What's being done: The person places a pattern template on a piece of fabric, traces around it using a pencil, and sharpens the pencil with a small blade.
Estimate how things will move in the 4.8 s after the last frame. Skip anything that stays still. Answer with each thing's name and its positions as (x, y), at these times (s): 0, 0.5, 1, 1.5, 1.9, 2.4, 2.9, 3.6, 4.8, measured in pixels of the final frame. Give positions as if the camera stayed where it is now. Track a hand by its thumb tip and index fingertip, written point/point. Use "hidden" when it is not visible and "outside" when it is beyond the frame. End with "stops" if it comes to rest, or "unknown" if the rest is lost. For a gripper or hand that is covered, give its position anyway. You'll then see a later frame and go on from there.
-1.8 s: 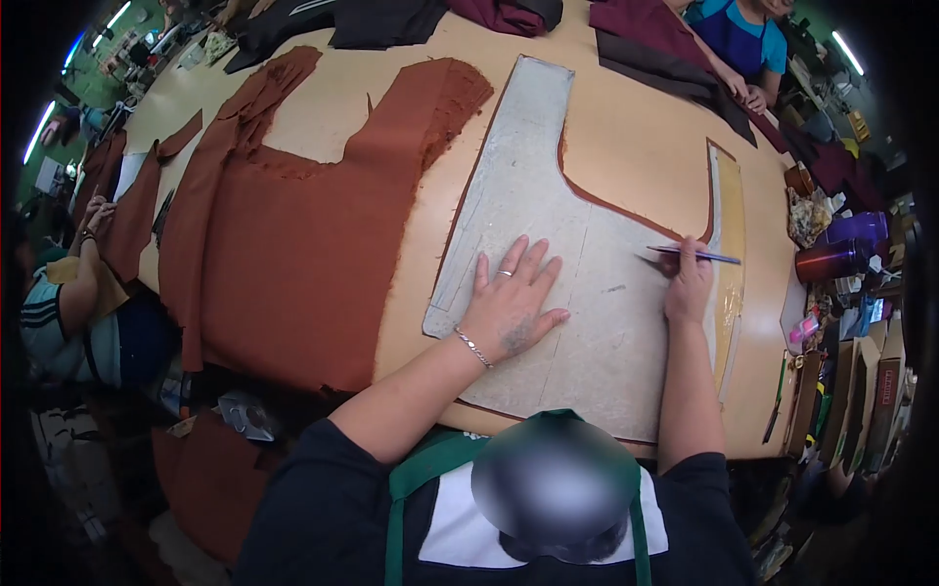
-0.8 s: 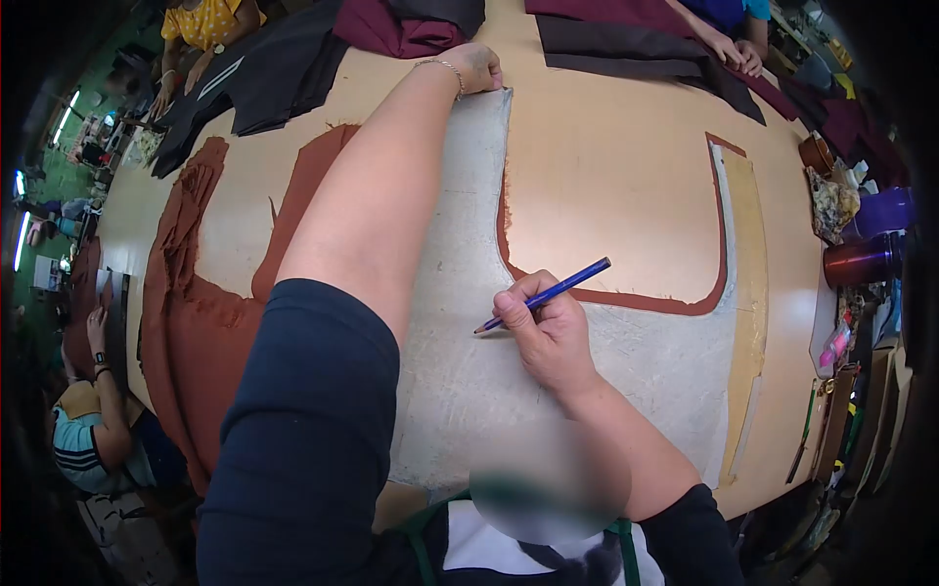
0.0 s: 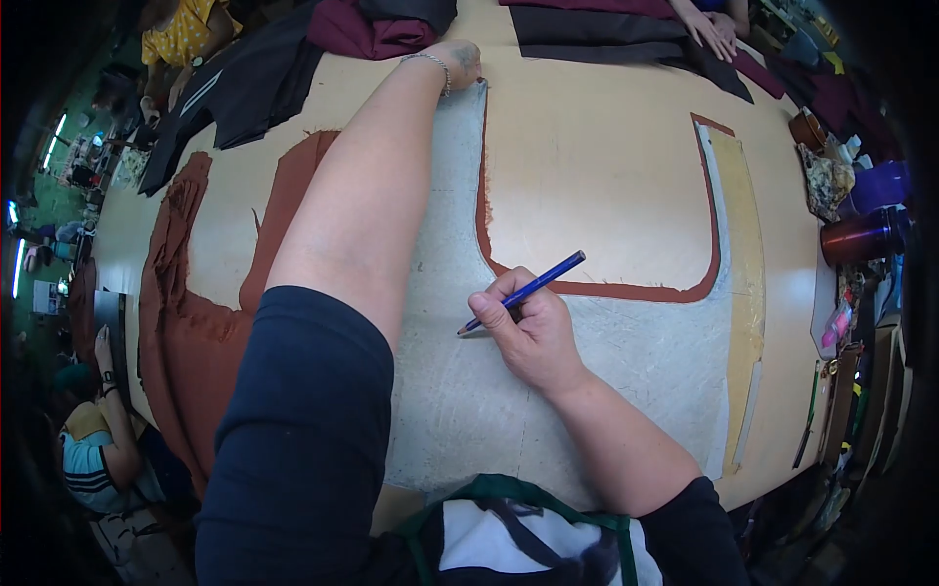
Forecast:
blue pencil: (522, 293) (522, 292) (521, 292) (521, 292) (522, 293) (548, 280) (547, 93) (516, 90) (490, 245)
left hand: (473, 75)/(469, 74) (471, 75)/(468, 74) (473, 73)/(468, 73) (471, 74)/(474, 73) (470, 75)/(472, 70) (466, 144)/(469, 122) (463, 141)/(469, 109) stops
right hand: (473, 299)/(490, 313) (472, 300)/(488, 311) (473, 297)/(490, 311) (473, 297)/(490, 311) (477, 299)/(492, 309) (541, 258)/(528, 279) (513, 81)/(517, 93) (482, 93)/(499, 96) (469, 253)/(474, 240)

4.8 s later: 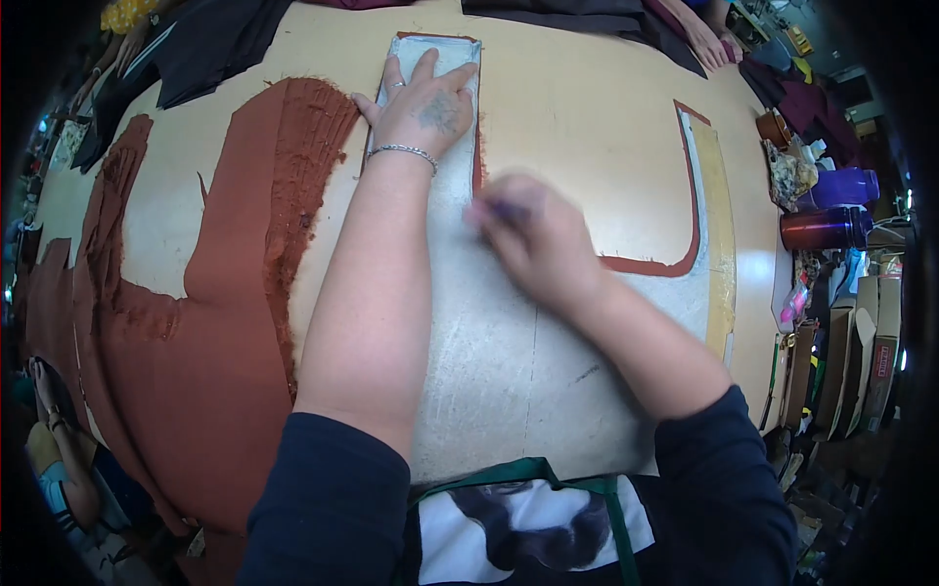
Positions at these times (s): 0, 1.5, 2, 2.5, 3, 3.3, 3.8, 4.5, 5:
blue pencil: (503, 211) (603, 254) (537, 194) (621, 255) (552, 202) (711, 262) (588, 218) (588, 230) (739, 258)
left hand: (457, 93)/(468, 66) (505, 284)/(445, 174) unknown
right hand: (478, 219)/(485, 205) (573, 269)/(578, 260) (507, 214)/(514, 209) (584, 267)/(588, 262) (516, 216)/(519, 214) (682, 263)/(680, 261) (553, 230)/(551, 231) (561, 262)/(564, 250) (722, 262)/(718, 257)

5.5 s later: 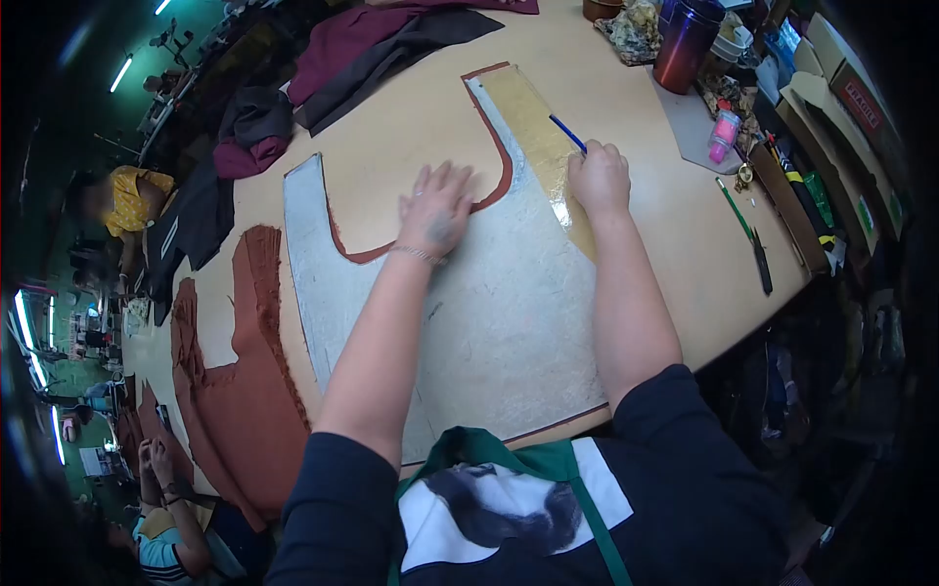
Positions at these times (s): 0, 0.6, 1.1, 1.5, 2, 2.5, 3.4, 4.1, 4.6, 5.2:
blue pencil: (577, 141) (576, 147) (568, 153) (567, 152) (573, 133) (480, 169) (497, 93) (506, 157) (500, 100) (514, 137)
left hand: (468, 198)/(465, 172) (492, 184)/(493, 157) (499, 181)/(492, 153) (529, 238)/(540, 202) (553, 261)/(542, 212) (551, 264)/(535, 220) unknown
right hand: (578, 159)/(588, 156) (571, 161)/(582, 153) (566, 169)/(576, 159) (564, 169)/(576, 160) (549, 136)/(545, 136) (462, 195)/(468, 193) (487, 119)/(490, 114) (490, 186)/(496, 181) (488, 124)/(494, 121) (501, 164)/(503, 160)

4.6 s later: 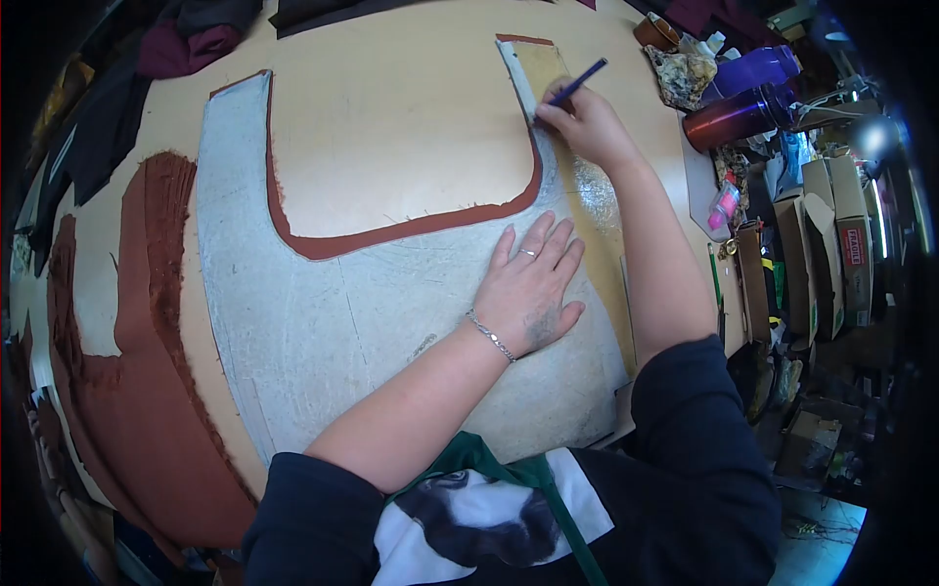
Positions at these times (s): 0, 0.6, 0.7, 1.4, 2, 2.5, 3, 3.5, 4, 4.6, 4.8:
blue pencil: (569, 91) (582, 145) (578, 108) (593, 45) (574, 34) (548, 19) (571, 24) (579, 25) (536, 20) (609, 44) (615, 48)
left hand: (575, 303)/(575, 243) (577, 302)/(574, 242) (577, 303)/(574, 243) (529, 63)/(519, 35) (524, 64)/(504, 33) (526, 66)/(501, 34) (521, 63)/(501, 30) stops
right hand: (542, 109)/(548, 109) (550, 167)/(553, 162) (551, 128)/(553, 123) (569, 31)/(568, 38) (546, 27)/(549, 35) (522, 21)/(532, 28) (541, 24)/(549, 28) (549, 26)/(561, 32) (522, 23)/(534, 29) (586, 36)/(592, 47) (593, 34)/(594, 45)

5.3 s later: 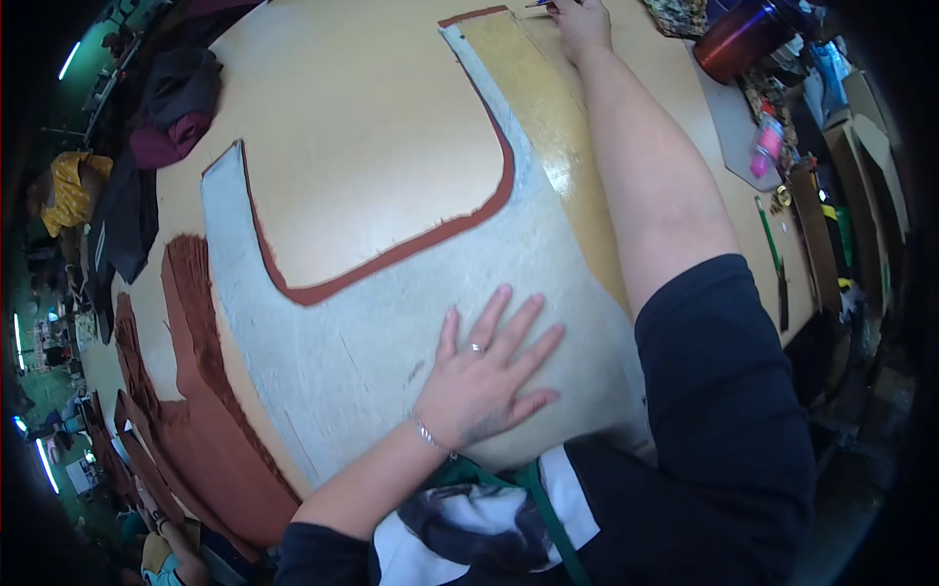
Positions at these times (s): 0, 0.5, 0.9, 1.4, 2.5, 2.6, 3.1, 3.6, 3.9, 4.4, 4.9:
blue pencil: (558, 3) (741, 311) (743, 338) (742, 318) (262, 387) (263, 378) stops
left hand: (548, 397)/(554, 336) (549, 393)/(555, 332) (470, 430)/(467, 406) (315, 456)/(295, 435) (343, 523)/(318, 491) (301, 508)/(273, 478) (176, 186)/(178, 177) (213, 166)/(211, 162) (214, 165)/(210, 165) (212, 164)/(208, 165) (208, 172)/(209, 169)
right hand: outside (734, 300)/(725, 298) (730, 328)/(726, 319) (731, 305)/(723, 298) (257, 403)/(273, 396) (260, 400)/(274, 390) (249, 406)/(260, 400) stops

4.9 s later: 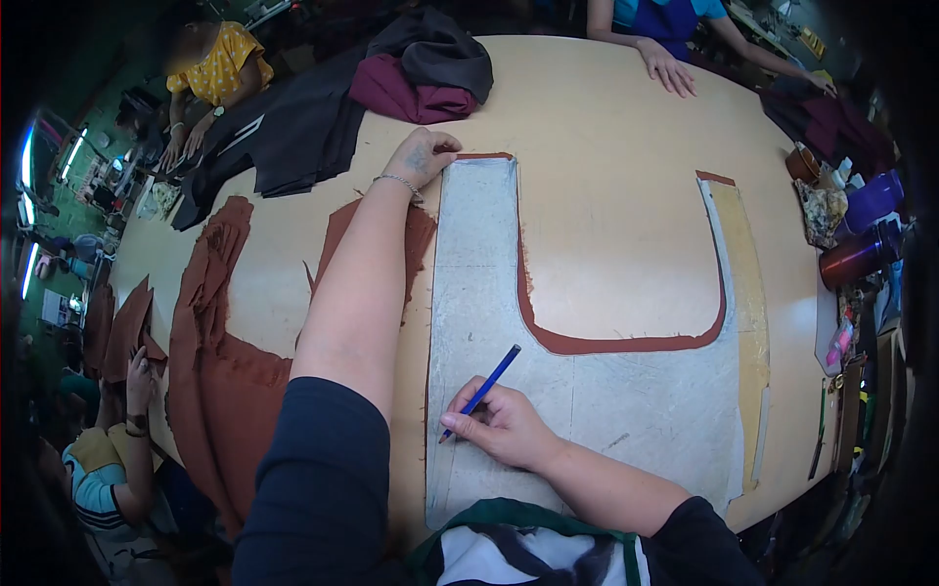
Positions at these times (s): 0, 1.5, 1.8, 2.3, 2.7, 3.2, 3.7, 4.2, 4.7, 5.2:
blue pencil: (480, 394) (488, 388) (532, 208) (481, 118) (532, 115) (508, 114) (553, 233) (525, 340) (484, 355) (412, 438)
left hand: (451, 158)/(452, 155) (480, 199)/(478, 175) (483, 203)/(474, 173) unknown
right hand: (445, 421)/(456, 418) (457, 409)/(464, 407) (485, 227)/(497, 226) (456, 133)/(467, 128) (507, 132)/(516, 128) (485, 134)/(496, 131) (519, 236)/(529, 237) (488, 350)/(498, 344) (452, 372)/(466, 364) (399, 470)/(415, 453)

